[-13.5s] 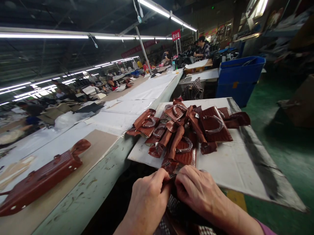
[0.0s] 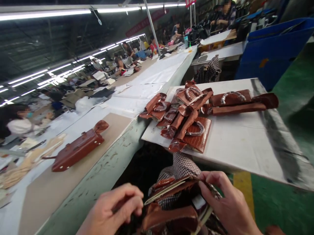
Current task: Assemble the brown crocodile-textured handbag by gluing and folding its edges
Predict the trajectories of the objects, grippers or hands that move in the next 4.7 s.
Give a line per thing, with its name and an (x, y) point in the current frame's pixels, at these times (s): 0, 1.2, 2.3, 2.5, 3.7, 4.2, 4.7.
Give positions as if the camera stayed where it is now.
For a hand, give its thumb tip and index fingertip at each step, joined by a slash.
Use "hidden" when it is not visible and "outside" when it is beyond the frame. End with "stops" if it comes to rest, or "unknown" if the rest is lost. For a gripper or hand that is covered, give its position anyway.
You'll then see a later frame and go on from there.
brown crocodile-textured handbag: (174, 208) (168, 212) (177, 201) (180, 199) (176, 173) (180, 178) (181, 181)
right hand: (202, 182)/(209, 186) (198, 183)/(205, 182) (197, 180)/(203, 181) (197, 179)/(202, 180) (191, 139)/(194, 135) (195, 154)/(198, 152) (197, 157)/(201, 154)

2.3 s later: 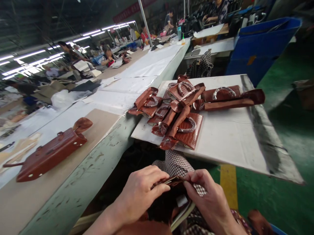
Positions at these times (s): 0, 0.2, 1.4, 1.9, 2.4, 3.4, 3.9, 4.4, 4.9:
brown crocodile-textured handbag: (167, 209) (170, 207) (165, 184) (170, 186) (171, 189) (180, 193) (177, 188) (187, 199) (180, 202)
left hand: (166, 185)/(169, 184) (168, 182)/(171, 186) (168, 149)/(176, 153) (173, 164)/(178, 158) (177, 164)/(178, 170) (163, 165)/(163, 175) (164, 163)/(165, 174) (169, 169)/(175, 173) (173, 177)/(181, 177)
right hand: (189, 182)/(195, 184) (189, 181)/(194, 182) (183, 141)/(186, 136) (187, 157)/(190, 155) (189, 159)/(193, 157) (183, 141)/(179, 150) unknown

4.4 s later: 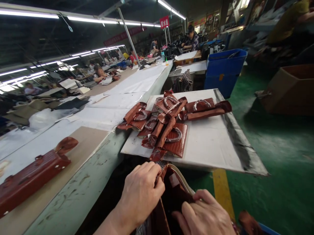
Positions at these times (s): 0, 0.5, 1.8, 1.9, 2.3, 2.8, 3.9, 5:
brown crocodile-textured handbag: (171, 202) (167, 209) (161, 209) (161, 209) (162, 210) (156, 207) (159, 202) (153, 209)
left hand: (154, 177)/(160, 180) (158, 184)/(164, 183) (159, 178)/(156, 183) (159, 177)/(156, 182) (162, 178)/(159, 181) (152, 182)/(153, 183) (155, 174)/(155, 181) (151, 179)/(152, 177)

